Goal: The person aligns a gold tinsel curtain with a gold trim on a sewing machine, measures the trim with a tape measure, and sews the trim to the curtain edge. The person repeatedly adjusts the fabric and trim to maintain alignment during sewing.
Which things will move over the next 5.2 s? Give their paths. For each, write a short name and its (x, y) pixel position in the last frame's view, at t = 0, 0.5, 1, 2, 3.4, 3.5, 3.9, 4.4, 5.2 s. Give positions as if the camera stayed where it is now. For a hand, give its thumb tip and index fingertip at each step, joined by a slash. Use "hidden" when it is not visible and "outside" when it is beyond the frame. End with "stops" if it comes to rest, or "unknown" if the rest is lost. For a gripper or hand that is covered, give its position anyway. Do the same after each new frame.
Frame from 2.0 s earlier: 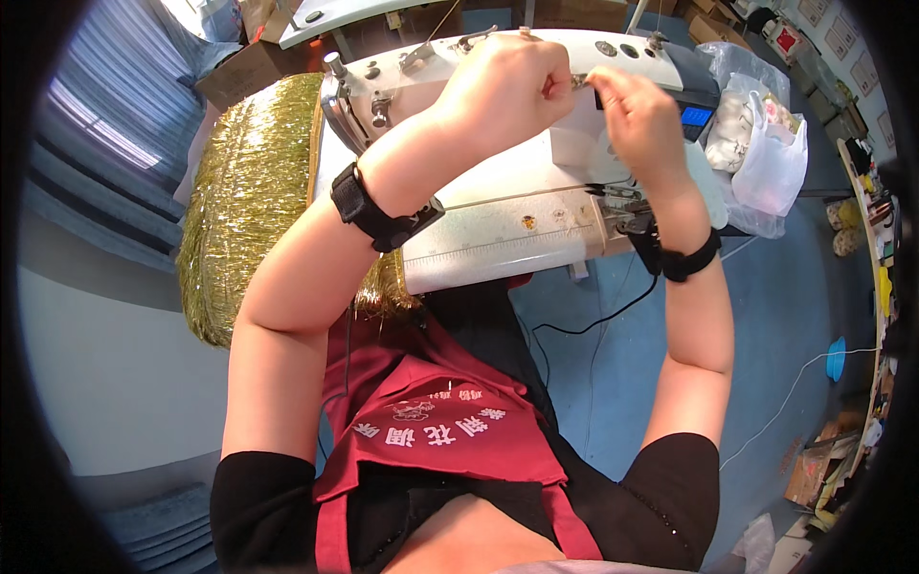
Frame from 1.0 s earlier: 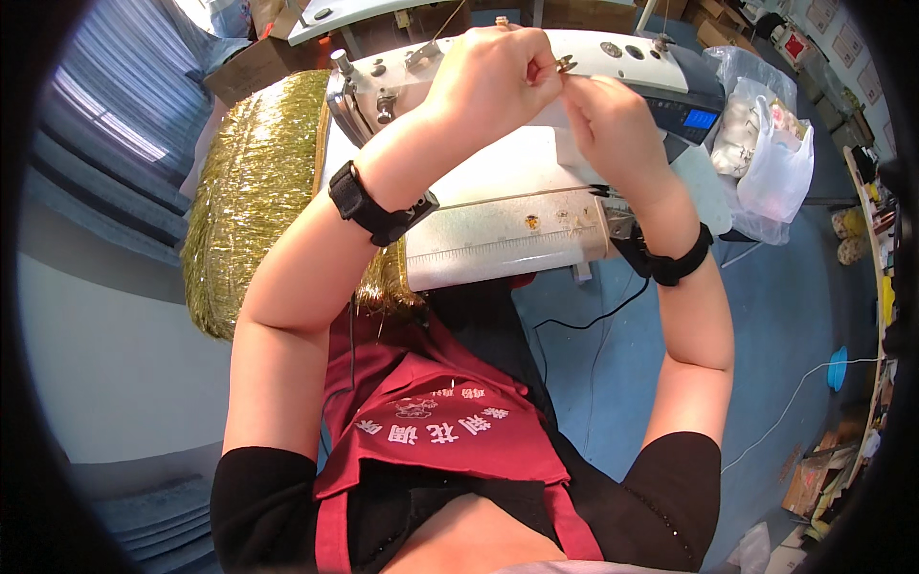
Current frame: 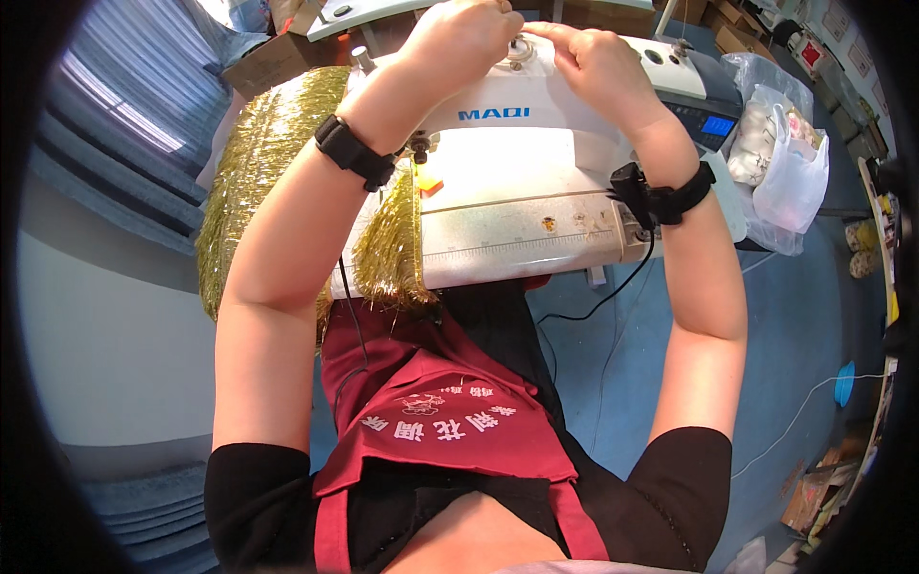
gold tinsel fringe strip with trim: (392, 247) (392, 247) (392, 247) (392, 247) (413, 269) (413, 270) (411, 275) (416, 276) (419, 279)
left hand: (502, 36)/(495, 34) (496, 58)/(501, 44) (499, 57)/(512, 15) (402, 202)/(399, 136) (413, 224)/(425, 190) (413, 226)/(425, 192) (410, 230)/(421, 197) (414, 231)/(424, 195) (421, 229)/(428, 196)
right hand: (553, 48)/(527, 26) (548, 51)/(523, 34) (518, 62)/(517, 58) (624, 35)/(631, 11) (426, 252)/(425, 239) stops

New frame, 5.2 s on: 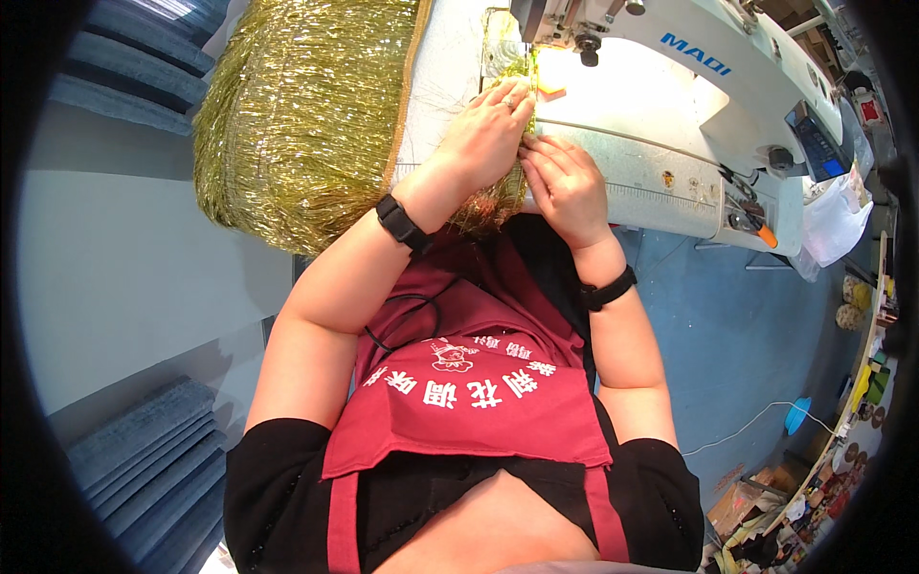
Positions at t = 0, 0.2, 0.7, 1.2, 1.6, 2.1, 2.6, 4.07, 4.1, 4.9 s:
gold tinsel fringe strip with trim: (501, 189) (501, 188) (501, 189) (498, 179) (498, 169) (493, 147) (483, 151) (487, 152) (487, 153) (494, 131)
left hand: (512, 131)/(531, 95) (512, 129)/(529, 94) (514, 126)/(530, 90) (508, 116)/(532, 82) (479, 117)/(510, 89) (519, 230)/(540, 215) (477, 253)/(480, 247) (518, 270)/(519, 261) (519, 270)/(520, 261) (535, 240)/(529, 231)
right hand: (526, 165)/(527, 152) (526, 165)/(527, 151) (528, 162)/(529, 149) (528, 194)/(529, 180) (508, 211)/(514, 197) (519, 251)/(517, 239) (524, 181)/(527, 139) (570, 204)/(559, 183) (571, 205)/(561, 184) (590, 203)/(583, 187)

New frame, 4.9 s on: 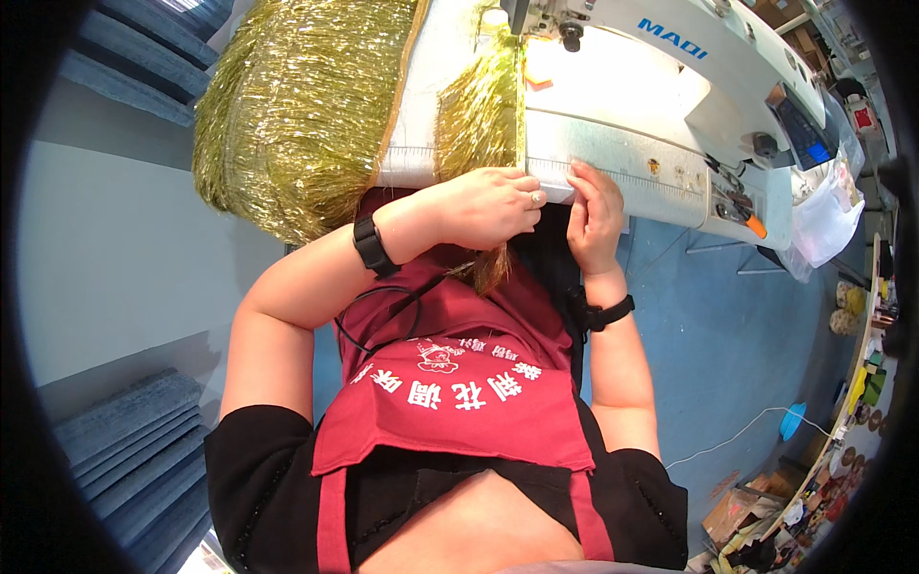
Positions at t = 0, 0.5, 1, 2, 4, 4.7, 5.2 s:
gold tinsel fringe strip with trim: (484, 122) (486, 90) (483, 77) (478, 138) (475, 122) stops
left hand: (524, 231)/(518, 222) (528, 183)/(521, 173) (529, 148)/(527, 141) (437, 158)/(446, 149) (510, 245)/(515, 226) (513, 250)/(512, 240) (512, 238)/(511, 227)
right hand: (579, 195)/(571, 178) (577, 198)/(571, 184) (575, 201)/(569, 186) (496, 264)/(496, 251) (400, 278)/(394, 253) (559, 184)/(558, 173) (616, 160)/(606, 157)

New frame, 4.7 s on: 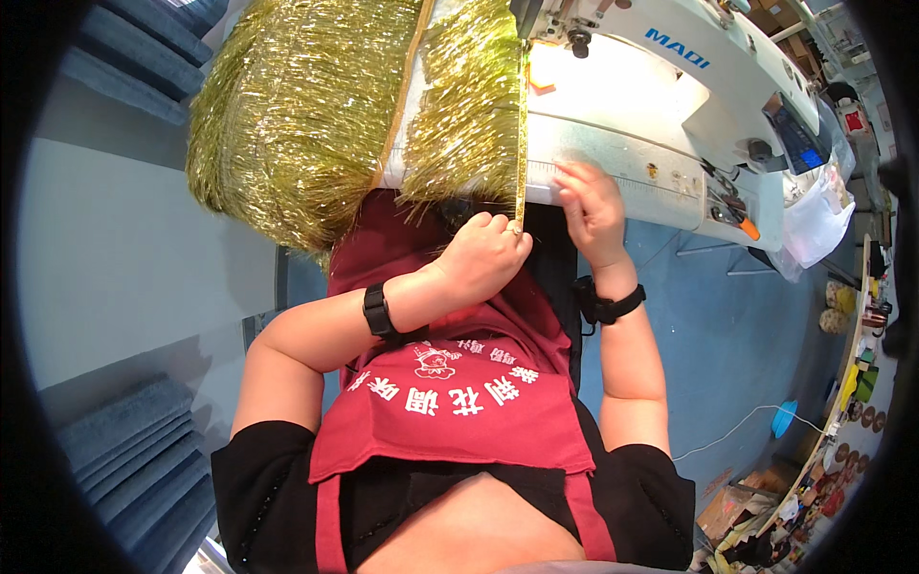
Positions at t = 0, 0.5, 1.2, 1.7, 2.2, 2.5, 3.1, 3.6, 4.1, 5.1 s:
gold tinsel fringe strip with trim: (471, 122) (470, 124) (487, 91) (487, 76) (484, 118) (478, 119) (499, 158) (501, 145) (486, 132) (474, 125)
left hand: (511, 253)/(510, 244) (510, 241)/(510, 231) (516, 175)/(516, 166) (517, 148)/(507, 143) outside/(448, 1) (447, 0)/outside (429, 123)/(444, 79) (492, 241)/(460, 240) (483, 239)/(468, 238) (509, 250)/(506, 241)
right hand: (559, 188)/(558, 177) (615, 165)/(604, 162) (616, 162)/(606, 162) (611, 167)/(603, 168) (602, 172)/(598, 171) (583, 210)/(577, 213) (507, 249)/(507, 237) (482, 297)/(480, 275) (470, 188)/(469, 162) (560, 244)/(553, 232)

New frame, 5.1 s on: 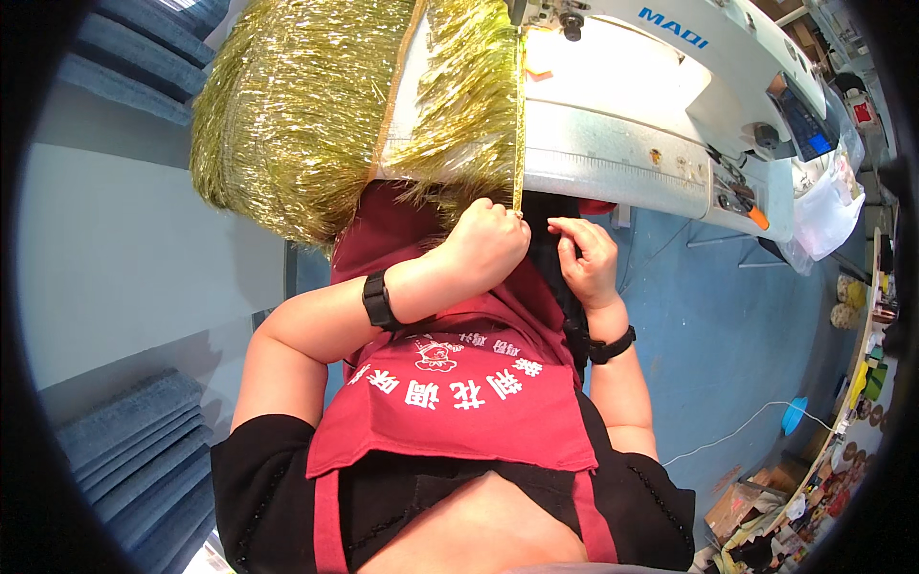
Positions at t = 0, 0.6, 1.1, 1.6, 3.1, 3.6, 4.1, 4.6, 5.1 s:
gold tinsel fringe strip with trim: (471, 115) (481, 93) (487, 67) (476, 50) (478, 116) (489, 136) (467, 164) (477, 157) (485, 184)
left hand: (509, 241)/(506, 233) (519, 196)/(513, 183) (517, 150)/(515, 141) (512, 99)/(512, 92) (454, 9)/(430, 26) (474, 180)/(481, 169) (365, 124)/(381, 103) (429, 189)/(441, 180) (470, 159)/(500, 142)
right hand: (562, 235)/(554, 222) (567, 219)/(556, 208) (575, 172)/(567, 159) (575, 157)/(565, 140) (566, 182)/(555, 171) (506, 214)/(499, 193) (506, 258)/(501, 243) (512, 268)/(517, 232) (511, 272)/(518, 234)

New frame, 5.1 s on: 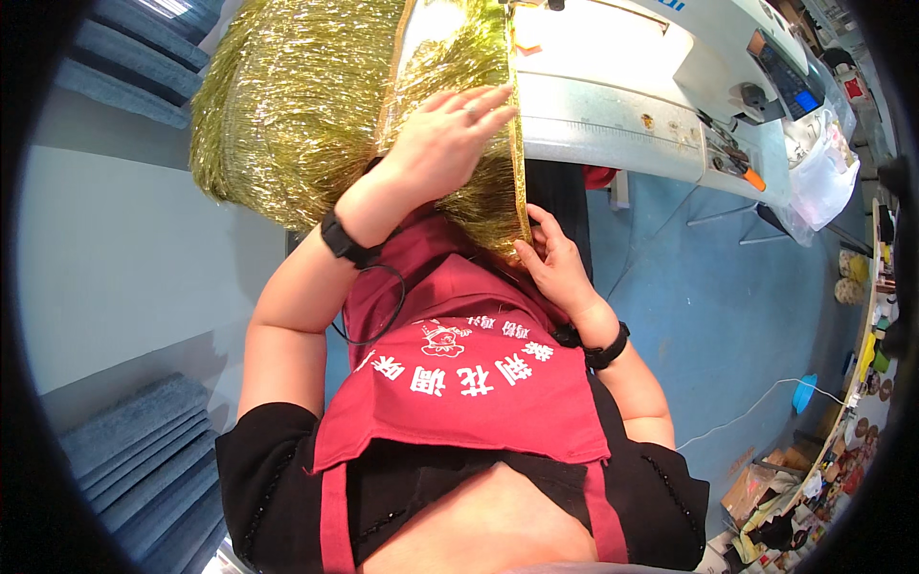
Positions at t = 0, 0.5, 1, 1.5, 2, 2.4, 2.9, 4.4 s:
gold tinsel fringe strip with trim: (485, 158) (466, 105) (462, 107) (454, 96) (461, 104) (463, 100) (463, 96) (468, 95)
left hand: (469, 133)/(497, 115) (502, 178)/(520, 158) (504, 223)/(525, 209) (478, 226)/(496, 214) (495, 244)/(516, 230) (517, 235)/(545, 208) (518, 233)/(533, 190) (525, 207)/(544, 169)
right hand: (515, 245)/(520, 207) (512, 248)/(513, 208) (504, 268)/(506, 244) (531, 100)/(541, 77) (533, 184)/(535, 171) (515, 166)/(526, 131) (531, 202)/(528, 194) (524, 203)/(527, 192)

